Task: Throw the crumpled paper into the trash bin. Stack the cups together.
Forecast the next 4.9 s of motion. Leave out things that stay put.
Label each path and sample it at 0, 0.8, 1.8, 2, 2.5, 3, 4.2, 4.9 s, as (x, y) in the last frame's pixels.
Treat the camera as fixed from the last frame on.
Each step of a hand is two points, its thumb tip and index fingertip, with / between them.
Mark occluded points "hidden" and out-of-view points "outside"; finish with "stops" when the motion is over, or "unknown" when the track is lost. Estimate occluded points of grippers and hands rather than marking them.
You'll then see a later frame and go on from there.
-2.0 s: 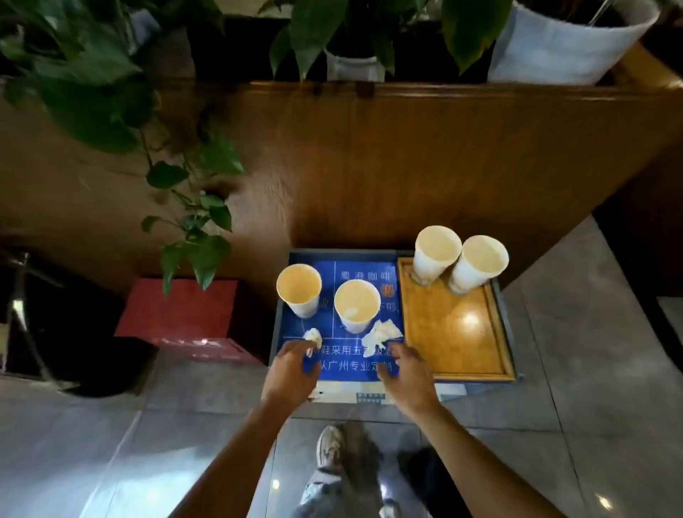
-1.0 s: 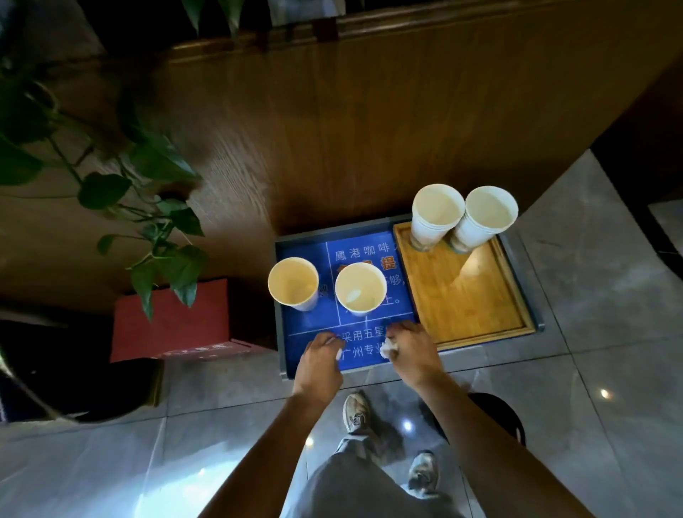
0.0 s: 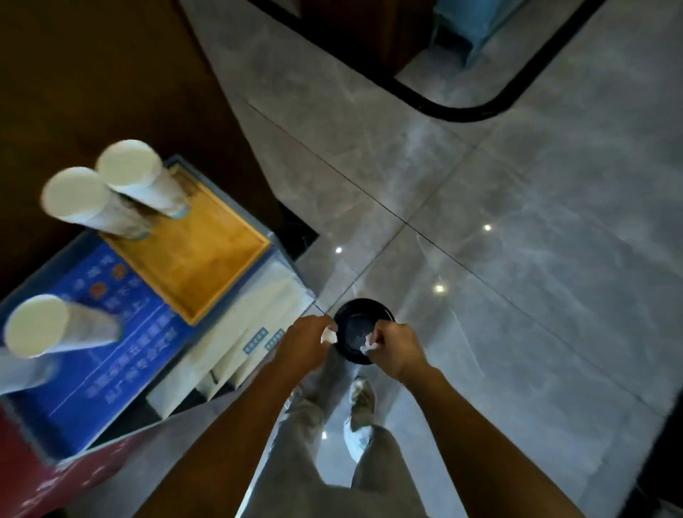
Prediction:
small crumpled white paper: (328, 336) (358, 333) (350, 331) (350, 331) (350, 331) (350, 331) hidden hidden
white paper cup: (91, 203) (91, 203) (91, 203) (91, 203) (91, 203) (91, 203) (91, 203) (104, 194)
left hand: (331, 340)/(336, 326) (357, 333)/(359, 328) (357, 340)/(360, 332) (354, 349)/(355, 344) (343, 418)/(340, 403) (289, 471)/(290, 470) (12, 359)/(30, 329) (92, 205)/(61, 168)
right hand: (367, 350)/(374, 346) (368, 335)/(372, 335) (361, 343)/(367, 345) (363, 354)/(370, 353) (382, 441)/(392, 428) (362, 472)/(371, 451) (80, 309)/(102, 285) (103, 191)/(90, 141)

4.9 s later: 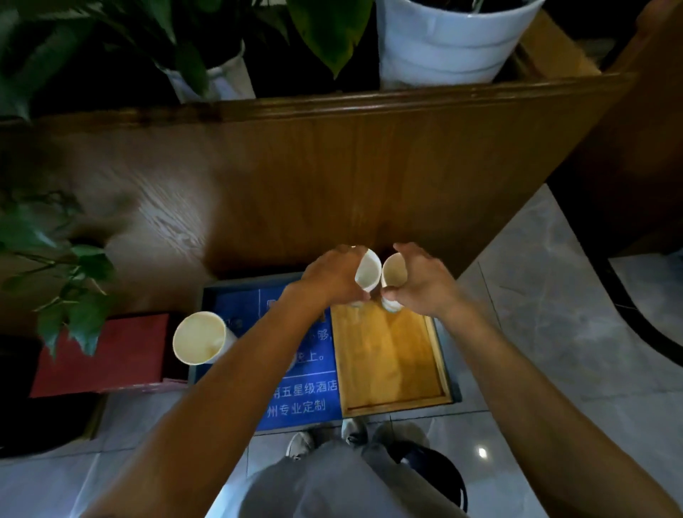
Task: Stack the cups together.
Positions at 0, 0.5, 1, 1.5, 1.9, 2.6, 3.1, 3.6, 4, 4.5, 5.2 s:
white paper cup: (366, 274) (367, 269) (365, 279) (317, 263) (191, 272) (196, 330) (212, 342) (223, 344) (227, 340) (227, 343) (216, 305)
white paper cup: (396, 279) (392, 277) (394, 283) (369, 261) (283, 266) (256, 336) (266, 349) (277, 353) (277, 354) (277, 354) (263, 295)
white paper cup: (204, 340) (204, 340) (204, 340) (204, 340) (204, 340) (204, 340) (204, 340) (225, 356) (230, 351) (230, 353) (220, 317)
white paper cup: (269, 348) (269, 348) (269, 348) (269, 348) (269, 348) (269, 348) (269, 348) (272, 369) (273, 366) (273, 365) (260, 311)
left hand: (368, 300)/(364, 251) (363, 291)/(370, 237) (366, 306)/(370, 255) (319, 298)/(323, 244) (178, 324)/(165, 247) (180, 372)/(185, 316) (196, 383)/(206, 332) (208, 386)/(217, 332) (215, 384)/(221, 326) (214, 390)/(223, 324) (208, 341)/(207, 287)
right hand: (381, 291)/(396, 244) (383, 298)/(392, 247) (384, 306)/(391, 258) (351, 292)/(360, 231) (242, 319)/(249, 233) (220, 381)/(227, 313) (243, 397)/(236, 332) (262, 401)/(252, 336) (262, 398)/(257, 330) (260, 401)/(256, 324) (249, 333)/(247, 274)

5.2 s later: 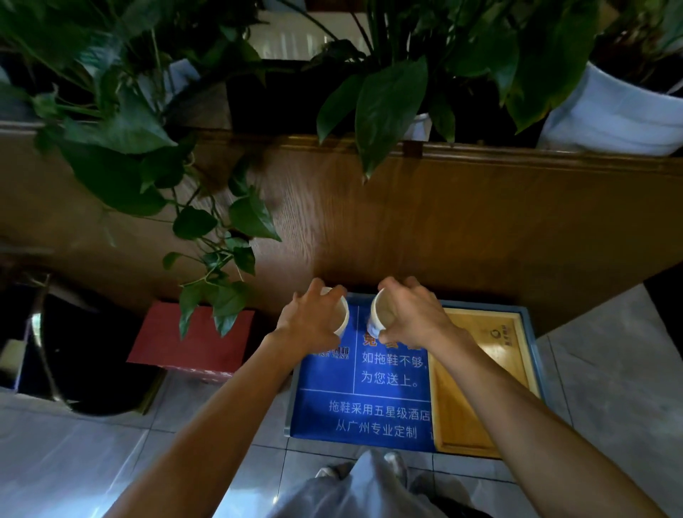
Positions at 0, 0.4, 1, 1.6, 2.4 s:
white paper cup: (335, 312) (330, 295) (332, 286) stops
white paper cup: (381, 312) (368, 297) (359, 288) (362, 293) (363, 293)
white paper cup: (338, 324) (333, 305) (334, 294) stops
white paper cup: (377, 326) (363, 312) (359, 304) (362, 311) (363, 311)
left hand: (339, 344)/(343, 294) (330, 324)/(337, 280) (334, 319)/(337, 270) stops
right hand: (377, 345)/(380, 290) (362, 326)/(367, 277) (354, 318)/(359, 274) (368, 317)/(354, 272) (370, 323)/(356, 274)

